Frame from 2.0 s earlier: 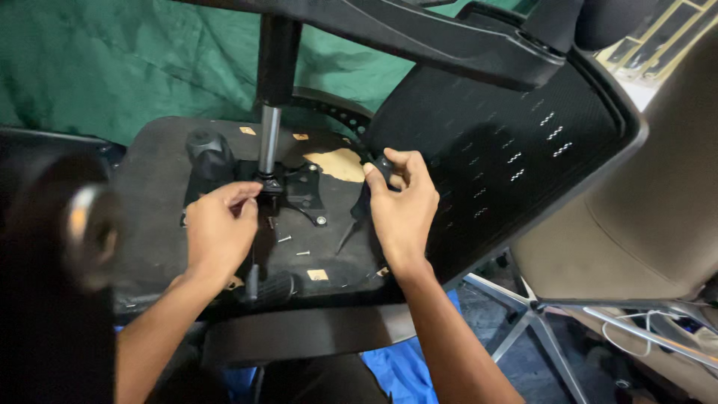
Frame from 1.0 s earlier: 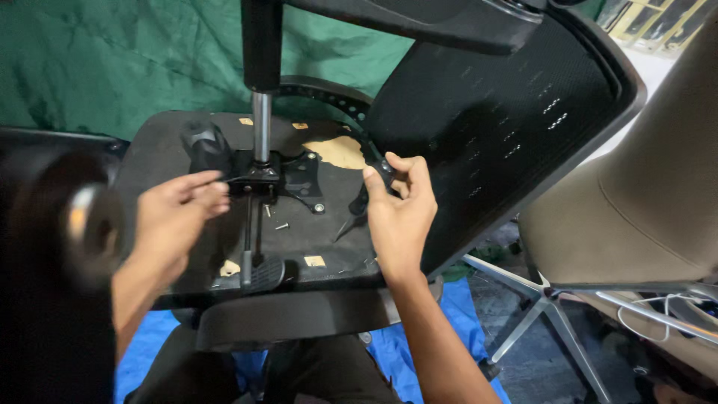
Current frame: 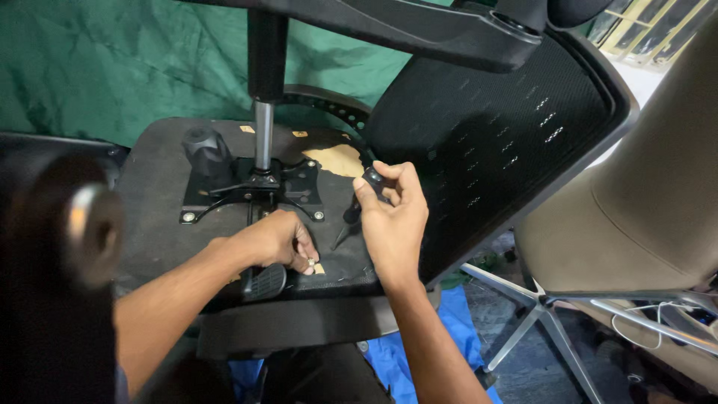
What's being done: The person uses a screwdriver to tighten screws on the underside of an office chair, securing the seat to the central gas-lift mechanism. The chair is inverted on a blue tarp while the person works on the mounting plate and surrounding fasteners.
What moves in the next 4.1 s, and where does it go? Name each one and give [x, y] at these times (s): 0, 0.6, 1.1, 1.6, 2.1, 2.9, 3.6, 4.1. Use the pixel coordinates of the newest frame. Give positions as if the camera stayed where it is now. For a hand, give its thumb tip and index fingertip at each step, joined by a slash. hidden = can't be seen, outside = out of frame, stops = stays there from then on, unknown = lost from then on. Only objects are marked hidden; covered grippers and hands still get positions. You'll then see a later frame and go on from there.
black-handled screwdriver: [355, 209] [355, 211] [341, 216] [339, 218] [337, 223] [347, 209] [334, 224] [339, 225]
right hand: [359, 184]/[373, 175] [361, 183]/[372, 173] [347, 190]/[356, 174] [345, 193]/[355, 175] [333, 197]/[353, 190] [325, 188]/[336, 182] [347, 181]/[351, 173] [350, 188]/[353, 180]

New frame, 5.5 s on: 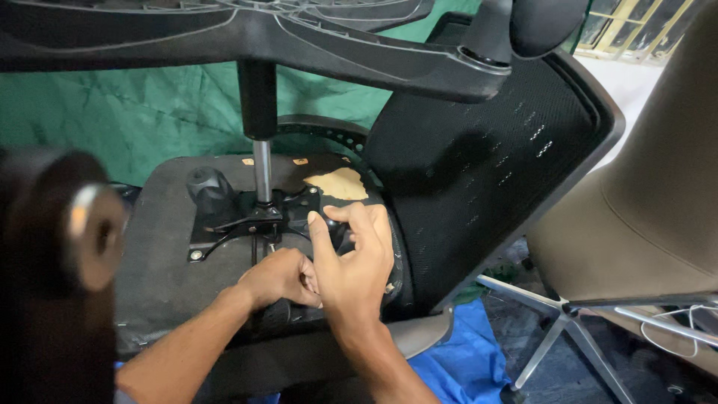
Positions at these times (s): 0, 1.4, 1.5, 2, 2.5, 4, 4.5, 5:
right hand: [316, 221]/[330, 217] [334, 209]/[340, 206] [330, 212]/[333, 205] [328, 219]/[340, 218] [330, 219]/[341, 218] [318, 224]/[332, 222] [328, 220]/[335, 209] [327, 218]/[338, 213]

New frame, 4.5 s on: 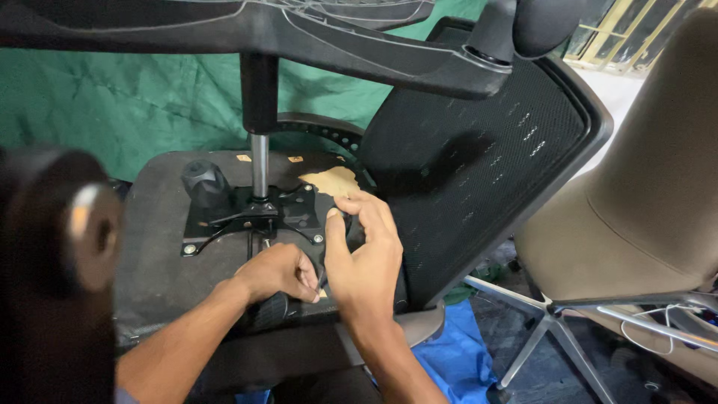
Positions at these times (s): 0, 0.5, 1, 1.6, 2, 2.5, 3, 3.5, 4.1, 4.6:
right hand: [334, 213]/[341, 202] [332, 211]/[343, 207] [335, 216]/[349, 213] [332, 207]/[338, 201] [327, 209]/[334, 205] [326, 213]/[337, 199] [331, 220]/[348, 217] [334, 217]/[343, 213] [341, 215]/[351, 209] [334, 221]/[345, 214]

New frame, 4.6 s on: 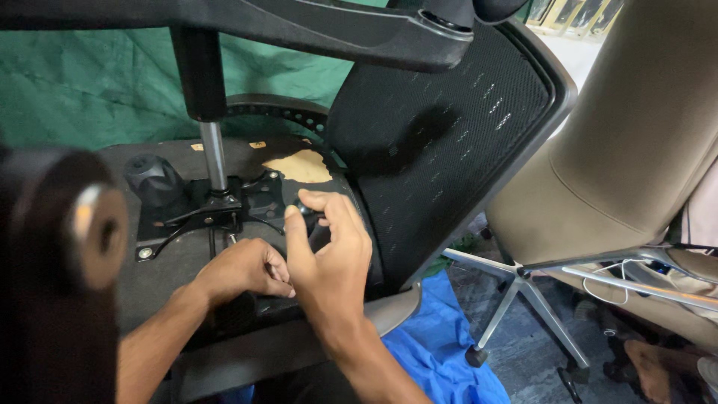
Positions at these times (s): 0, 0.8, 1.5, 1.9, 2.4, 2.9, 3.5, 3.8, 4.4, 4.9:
black-handled screwdriver: [312, 227] [315, 226] [320, 222] [323, 223] [314, 222] [314, 217] [311, 213] [316, 221] [287, 238] [288, 242]
right hand: [291, 211]/[303, 202] [294, 201]/[301, 191] [294, 196]/[307, 193] [301, 201]/[312, 197] [295, 200]/[305, 189] [298, 195]/[309, 186] [296, 198]/[312, 184] [300, 194]/[307, 181] [291, 198]/[298, 194] [290, 198]/[298, 193]

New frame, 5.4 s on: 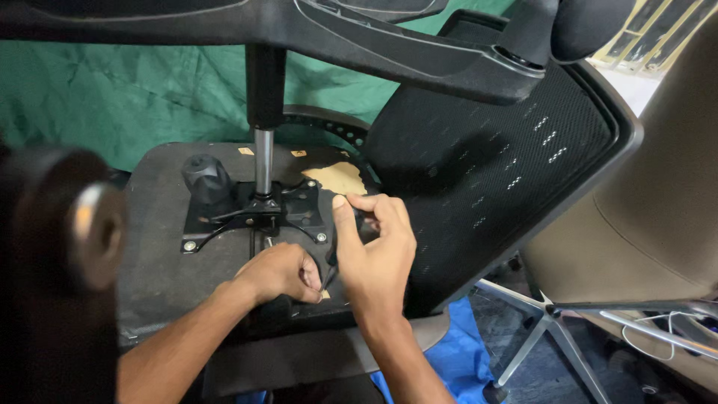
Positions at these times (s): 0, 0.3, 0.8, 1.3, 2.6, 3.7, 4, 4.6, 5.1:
black-handled screwdriver: [333, 248] [340, 232] [333, 250] [346, 229] [344, 233] [345, 224] [343, 225] [342, 224] [340, 230]
right hand: [341, 205]/[351, 204] [320, 214]/[335, 208] [340, 206]/[353, 205] [331, 209]/[345, 201] [328, 208]/[336, 204] [331, 206]/[347, 203] [326, 206]/[342, 201] [324, 205]/[341, 198] [318, 211]/[336, 202]

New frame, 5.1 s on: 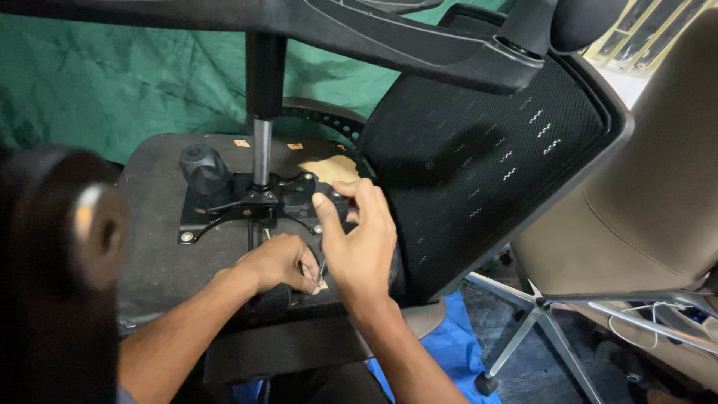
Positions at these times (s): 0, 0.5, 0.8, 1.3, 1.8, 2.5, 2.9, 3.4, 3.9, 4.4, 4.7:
black-handled screwdriver: [340, 219] [330, 216] [331, 224] [330, 231] [333, 232] [328, 236] [337, 214] [324, 235] [318, 227] [309, 216] [334, 216]
right hand: [319, 199]/[336, 191] [310, 200]/[325, 186] [322, 198]/[338, 184] [326, 198]/[344, 184] [330, 203]/[344, 190] [329, 199]/[343, 187] [325, 200]/[342, 191] [318, 204]/[327, 188] [308, 211]/[313, 187] [297, 222]/[302, 197] [310, 200]/[341, 187]

